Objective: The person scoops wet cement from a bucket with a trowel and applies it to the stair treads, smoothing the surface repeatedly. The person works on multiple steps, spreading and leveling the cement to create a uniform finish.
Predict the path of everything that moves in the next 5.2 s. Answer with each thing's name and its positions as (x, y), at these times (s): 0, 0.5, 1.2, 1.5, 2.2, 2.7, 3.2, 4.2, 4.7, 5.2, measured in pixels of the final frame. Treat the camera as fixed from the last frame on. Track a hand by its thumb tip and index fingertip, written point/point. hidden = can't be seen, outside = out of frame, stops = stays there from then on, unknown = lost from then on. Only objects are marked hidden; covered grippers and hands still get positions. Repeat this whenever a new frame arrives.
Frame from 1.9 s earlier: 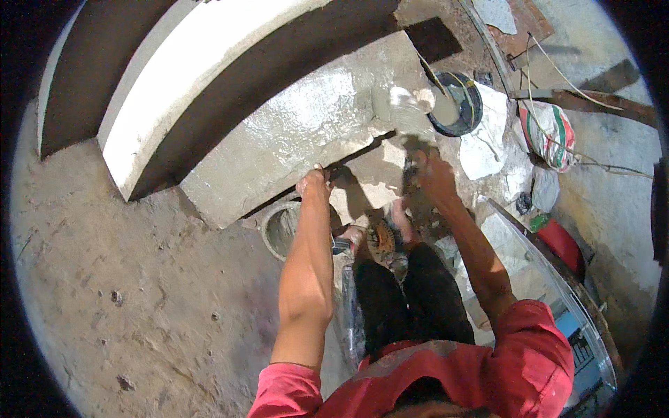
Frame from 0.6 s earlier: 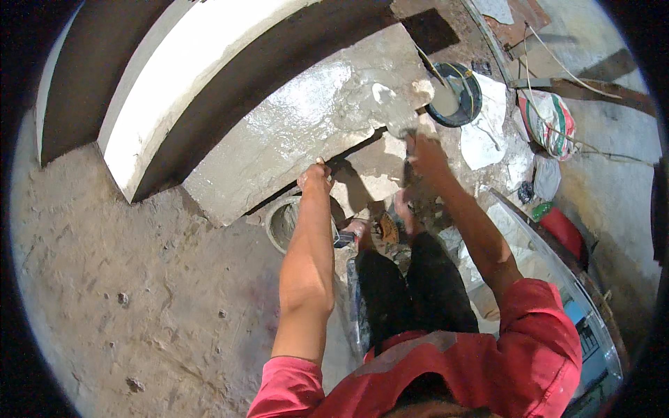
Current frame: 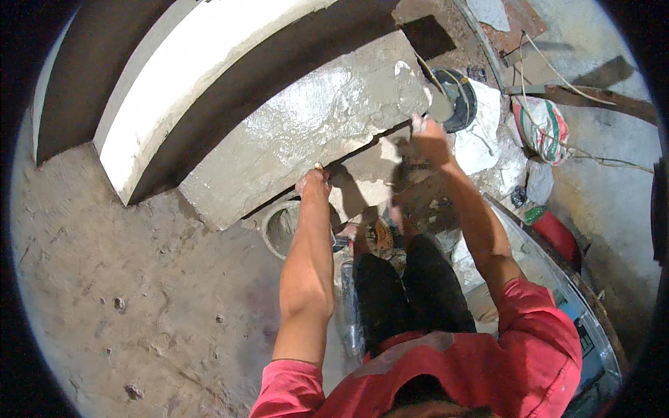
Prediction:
steel trowel with wooden handle: (414, 104) (378, 117) (407, 100) (363, 168) (398, 121) (422, 120) (423, 208) (311, 218) (312, 214) (329, 213)
grey cement bucket: (285, 229) (285, 229) (285, 229) (285, 229) (285, 229) (285, 229) (285, 229) (301, 228) (303, 230) (309, 229)
left hand: (318, 165)/(316, 169) (317, 167)/(317, 168) (315, 165)/(316, 169) (314, 164)/(316, 168) (316, 169)/(315, 175) (320, 168)/(317, 178) (323, 158)/(319, 175) (294, 239)/(281, 230) (293, 238)/(282, 228) (301, 238)/(293, 224)
right hand: (409, 119)/(418, 127) (381, 138)/(393, 139) (403, 133)/(403, 138) (372, 156)/(382, 149) (406, 151)/(411, 139) (424, 158)/(432, 142) (431, 218)/(438, 217) (323, 233)/(325, 229) (325, 230)/(325, 225) (342, 231)/(344, 226)

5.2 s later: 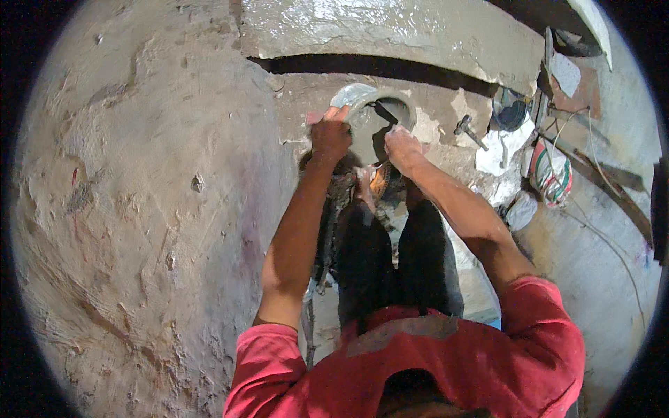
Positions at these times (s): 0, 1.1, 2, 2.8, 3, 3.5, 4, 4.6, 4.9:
steel trowel with wooden handle: (385, 120) (360, 147) (530, 58) (519, 56) (518, 67) (495, 43) (486, 76) (495, 71) (495, 37)
grey cement bucket: (372, 120) (383, 133) (382, 117) (365, 105) stops
left hand: (343, 127)/(344, 107) (331, 148)/(335, 127) (330, 127)/(318, 111) (387, 56)/(387, 65) (389, 56)/(387, 61) (377, 62)/(372, 70) (385, 57)/(381, 66) (382, 58)/(380, 71) (388, 57)/(378, 71)
right hand: (390, 145)/(392, 142) (359, 178)/(364, 169) (517, 79)/(527, 77) (520, 69)/(518, 76) (517, 82)/(513, 88) (497, 62)/(491, 66) (504, 90)/(504, 91) (502, 82)/(499, 90) (493, 45)/(487, 58)

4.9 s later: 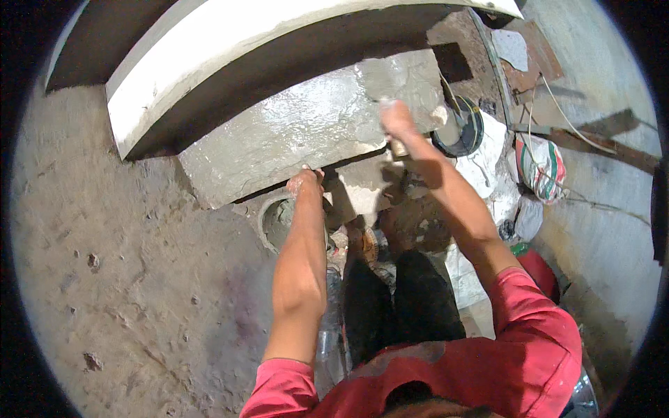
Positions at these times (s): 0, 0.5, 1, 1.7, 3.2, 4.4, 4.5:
steel trowel with wooden handle: (380, 88) (409, 84) (412, 80) (359, 91) (428, 99) (402, 195) (404, 190)
left hand: (303, 163)/(304, 175) (353, 172)/(349, 148) (342, 174)/(351, 150) (340, 179)/(350, 151) (349, 173)/(356, 150) (311, 198)/(315, 166) (310, 197)/(315, 166)
right hand: (380, 100)/(385, 113) (413, 110)/(416, 112) (412, 105)/(415, 107) (370, 120)/(374, 120) (413, 120)/(416, 127) (394, 224)/(397, 210) (393, 224)/(397, 211)

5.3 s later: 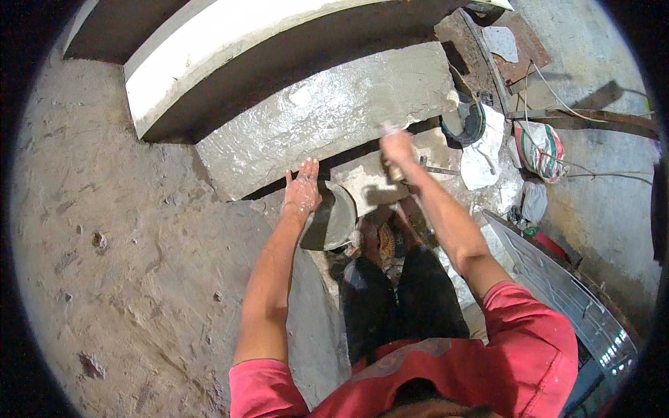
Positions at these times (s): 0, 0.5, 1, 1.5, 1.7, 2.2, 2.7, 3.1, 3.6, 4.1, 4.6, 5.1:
steel trowel with wooden handle: (385, 115) (428, 74) (382, 80) (359, 116) (408, 96) (308, 120) (353, 113) (440, 88) (342, 91) (387, 63) (392, 79) (399, 67)
left hand: (313, 192)/(315, 161) (337, 171)/(344, 142) (342, 174)/(347, 145) (341, 174)/(347, 148) (345, 178)/(347, 146) (350, 185)/(347, 151) stops
right hand: (381, 135)/(383, 142) (422, 88)/(424, 92) (390, 105)/(391, 102) (370, 141)/(371, 135) (410, 117)/(414, 115) (327, 133)/(331, 130) (363, 134)/(362, 130) (443, 105)/(447, 107) (349, 109)/(356, 115) (399, 62)/(408, 63) (397, 91)/(396, 104) (413, 81)/(418, 84)

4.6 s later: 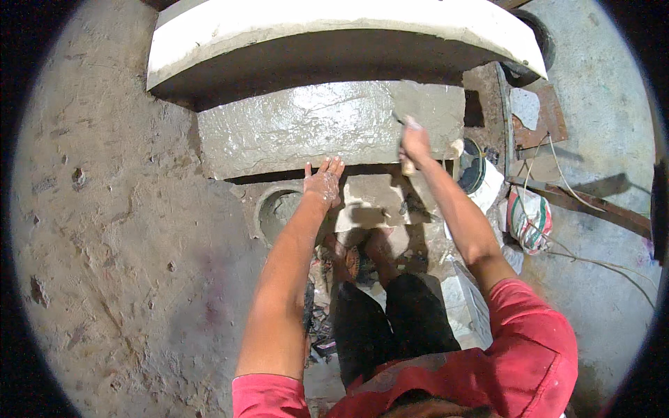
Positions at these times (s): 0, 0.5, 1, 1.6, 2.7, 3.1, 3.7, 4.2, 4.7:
steel trowel with wooden handle: (406, 111) (416, 101) (311, 120) (413, 129) (380, 122) (350, 129) (339, 199) (267, 168) (354, 200)
grey cement bucket: (281, 214) (281, 214) (281, 214) (281, 214) (281, 214) (281, 214) (298, 219) (291, 221) (304, 215)
left hand: (334, 199)/(342, 163) (334, 199)/(343, 164) (336, 201)/(341, 169) (331, 198)/(341, 165) (332, 201)/(340, 164) (325, 199)/(328, 168) (265, 223)/(260, 214) (262, 222)/(267, 218) (271, 222)/(271, 215)
right hand: (406, 124)/(401, 136) (425, 119)/(429, 123) (320, 144)/(324, 141) (406, 150)/(406, 149) (387, 144)/(387, 151) (353, 141)/(355, 161) (342, 222)/(348, 218) (275, 197)/(279, 192) (351, 221)/(357, 227)

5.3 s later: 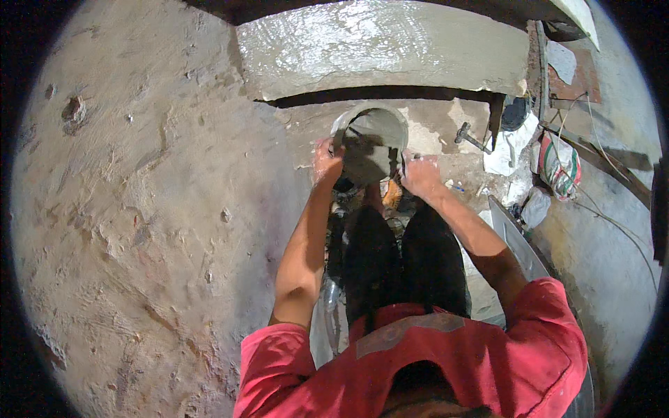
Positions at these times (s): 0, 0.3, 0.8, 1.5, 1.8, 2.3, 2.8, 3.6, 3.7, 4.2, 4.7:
steel trowel with wooden handle: (383, 159) (392, 160) (391, 167) (361, 173) (363, 168) (383, 187) (402, 178) (426, 166) (420, 170) (392, 196) (398, 147)
grey cement bucket: (370, 142) (378, 138) (381, 144) (368, 154) (353, 152) (368, 160) (348, 149) (338, 145) (350, 147) (347, 145) (345, 139)
left hand: (341, 149)/(336, 140) (360, 143)/(354, 135) (363, 154)/(356, 141) (340, 175)/(332, 164) (328, 179)/(321, 171) (342, 184)/(331, 178) (322, 175)/(307, 171) (344, 181)/(339, 178) (325, 181)/(319, 179) (339, 192)/(336, 187) (329, 176)/(325, 171)
right hand: (408, 176)/(410, 156) (412, 162)/(412, 144) (408, 168)/(410, 168) (365, 187)/(368, 199) (382, 182)/(378, 192) (384, 203)/(385, 198) (419, 189)/(417, 204) (440, 192)/(437, 203) (437, 196)/(435, 205) (412, 215)/(413, 209) (422, 156)/(432, 157)

